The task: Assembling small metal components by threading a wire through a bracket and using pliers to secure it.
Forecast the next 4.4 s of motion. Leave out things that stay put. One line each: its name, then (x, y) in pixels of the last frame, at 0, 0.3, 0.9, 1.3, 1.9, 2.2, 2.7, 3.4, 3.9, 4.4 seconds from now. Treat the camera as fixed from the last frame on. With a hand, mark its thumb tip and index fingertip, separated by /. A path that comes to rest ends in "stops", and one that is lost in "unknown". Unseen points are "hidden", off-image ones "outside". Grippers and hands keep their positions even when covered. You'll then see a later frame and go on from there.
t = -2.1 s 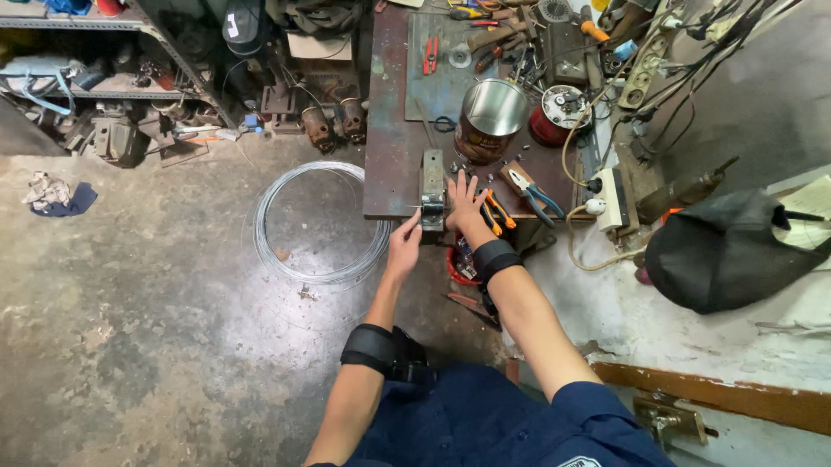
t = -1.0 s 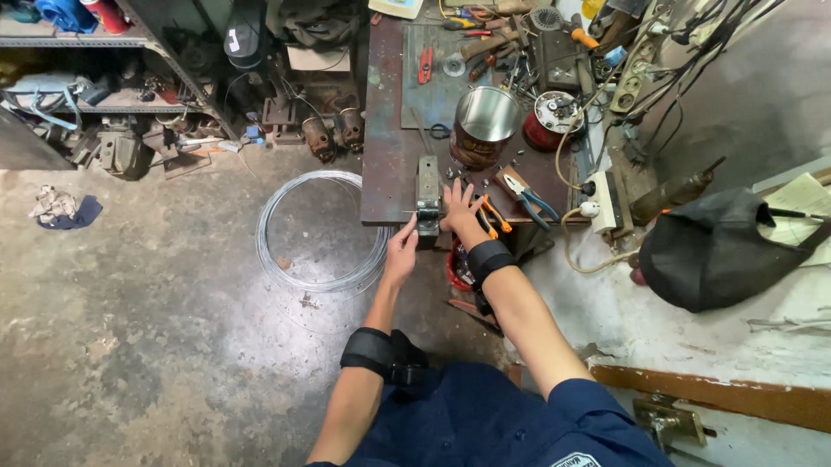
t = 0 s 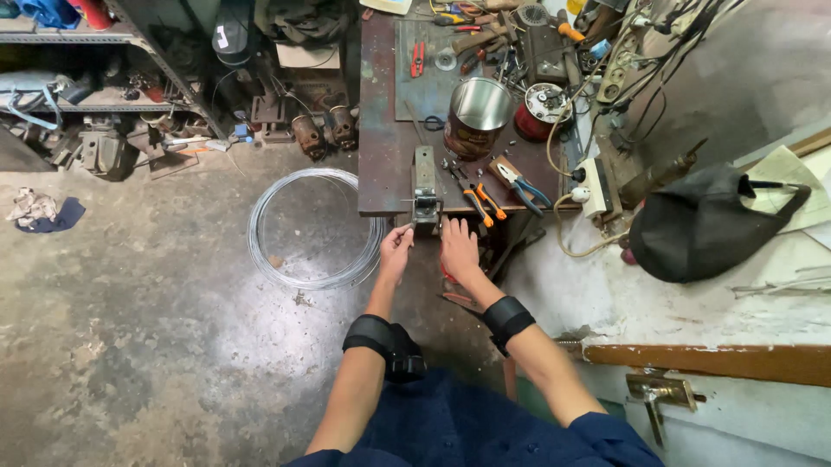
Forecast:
metal crank handle with thin shaft: (439, 215) (440, 217) (440, 210) (441, 192) (440, 178) (437, 180) (441, 207) (448, 200) (442, 198) (446, 222)
right hand: (446, 243)/(447, 218) (441, 244)/(446, 230) (449, 212)/(451, 211) (449, 184)/(449, 185) (445, 159)/(442, 164) (439, 163)/(440, 170) (441, 204)/(443, 205) (458, 203)/(455, 201) (445, 186)/(447, 181) (458, 238)/(458, 231)

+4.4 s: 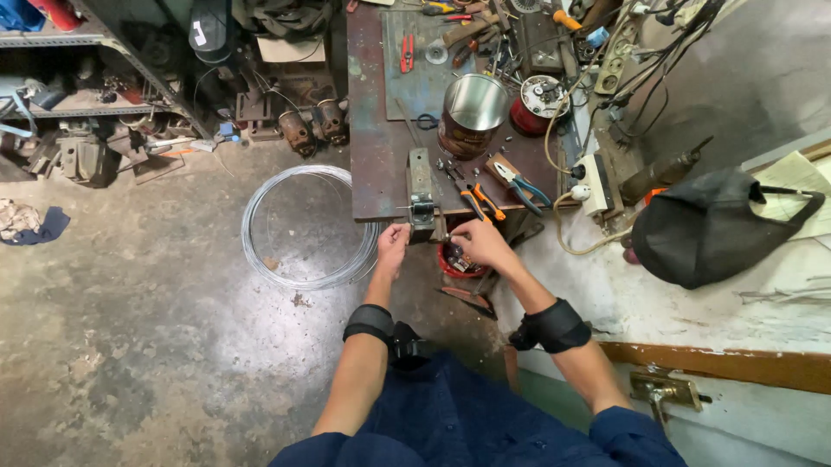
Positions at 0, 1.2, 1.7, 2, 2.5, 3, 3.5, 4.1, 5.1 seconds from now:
metal crank handle with thin shaft: (441, 223) (442, 205) (439, 219) (444, 217) (439, 221) (441, 197) (436, 237) (434, 229) (433, 230)
left hand: (408, 226)/(410, 229) (408, 219)/(410, 223) (406, 219)/(408, 222) (408, 217)/(410, 220) (407, 217)/(403, 213) stops
right hand: (454, 240)/(454, 232) (457, 202)/(456, 196) (447, 229)/(446, 222) (457, 220)/(457, 213) (448, 230)/(445, 226) (447, 184)/(442, 182) (445, 250)/(443, 250) (442, 242)/(441, 239) (440, 240)/(439, 237)

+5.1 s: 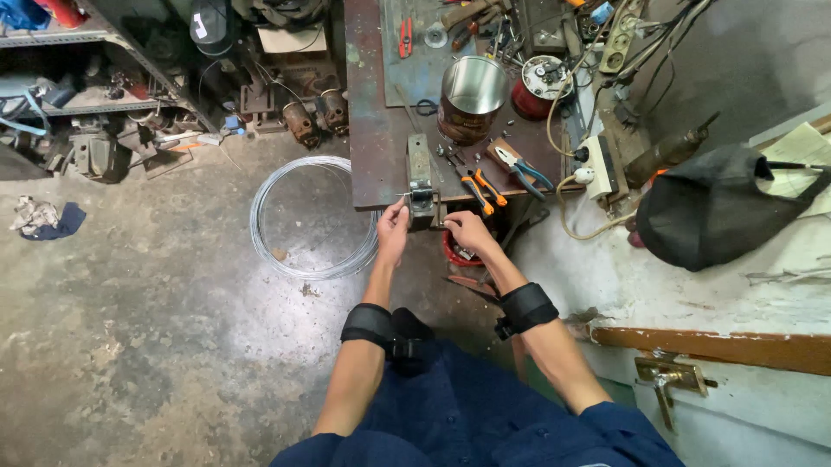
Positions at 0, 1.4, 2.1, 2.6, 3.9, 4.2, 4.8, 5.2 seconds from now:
metal crank handle with thin shaft: (439, 213) (441, 216) (442, 192) (438, 217) (437, 215) (444, 209) (438, 196) (441, 218)
left hand: (406, 208)/(406, 196) (407, 208)/(409, 211) (406, 208)/(404, 210) (402, 213)/(404, 216) (405, 218)/(407, 225) stops
right hand: (446, 222)/(445, 219) (447, 222)/(450, 221) (444, 177)/(446, 175) (450, 236)/(448, 229) (446, 231)/(449, 227) (453, 219)/(454, 215) (441, 188)/(445, 184) (448, 232)/(451, 229)

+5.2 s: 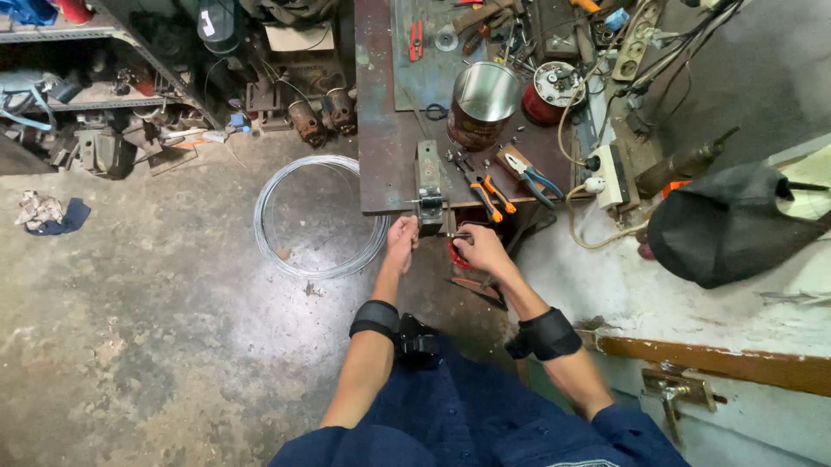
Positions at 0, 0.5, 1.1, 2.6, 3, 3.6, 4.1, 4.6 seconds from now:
metal crank handle with thin shaft: (449, 221) (448, 184) (452, 219) (447, 182) (445, 218) (443, 182) (446, 220) (448, 180)
right hand: (456, 235)/(459, 232) (453, 168)/(456, 165) (461, 227)/(463, 232) (453, 162)/(453, 161) (451, 228)/(453, 231) (449, 158)/(451, 165) (450, 228)/(456, 237) (455, 157)/(456, 160)

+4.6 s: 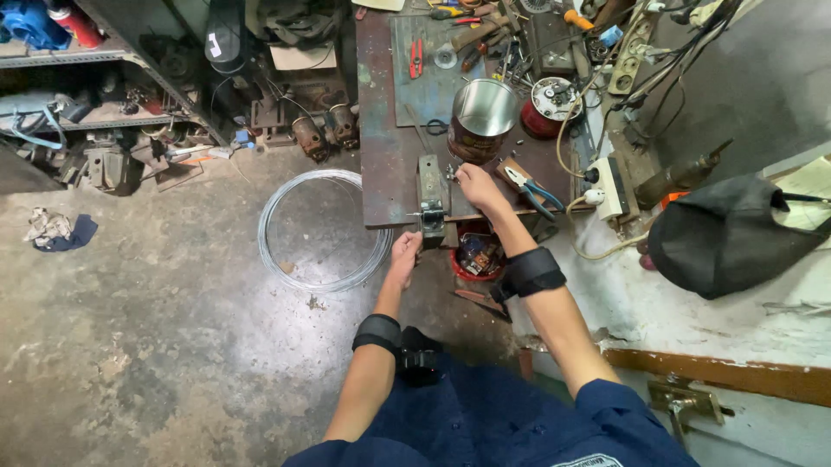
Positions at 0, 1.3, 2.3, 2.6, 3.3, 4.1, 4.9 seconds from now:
metal crank handle with thin shaft: (451, 193) (444, 205) (448, 192) (443, 212) (451, 205) (451, 228) (447, 197)
right hand: (457, 171)/(458, 173) (446, 191)/(448, 192) (455, 168)/(457, 176) (449, 208)/(452, 212) (460, 185)/(463, 196) (458, 236)/(460, 245) (453, 173)/(454, 180)

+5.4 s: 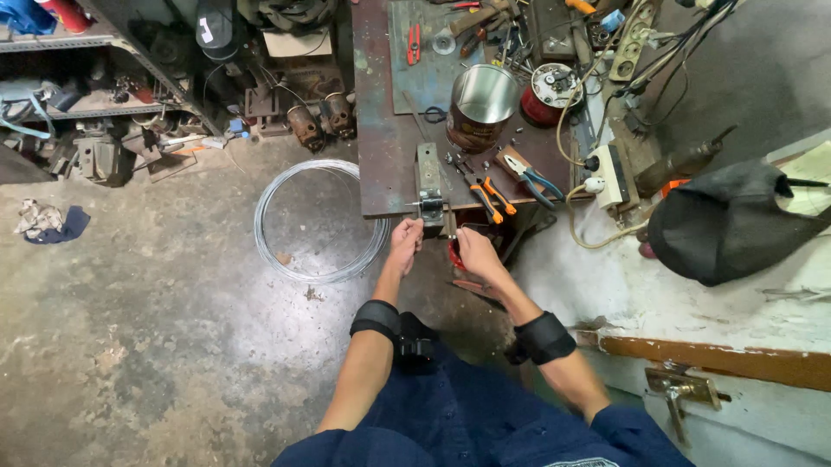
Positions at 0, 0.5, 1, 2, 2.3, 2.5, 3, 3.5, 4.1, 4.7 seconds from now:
metal crank handle with thin shaft: (451, 222) (451, 182) (450, 217) (447, 197) (452, 215) (456, 210) (449, 178) (452, 212) (454, 213) (447, 211)
right hand: (458, 229)/(460, 239) (457, 152)/(459, 162) (454, 221)/(458, 229) (448, 182)/(449, 188) (457, 220)/(458, 231) (463, 212)/(466, 224) (453, 154)/(455, 163) (457, 215)/(456, 220) stops

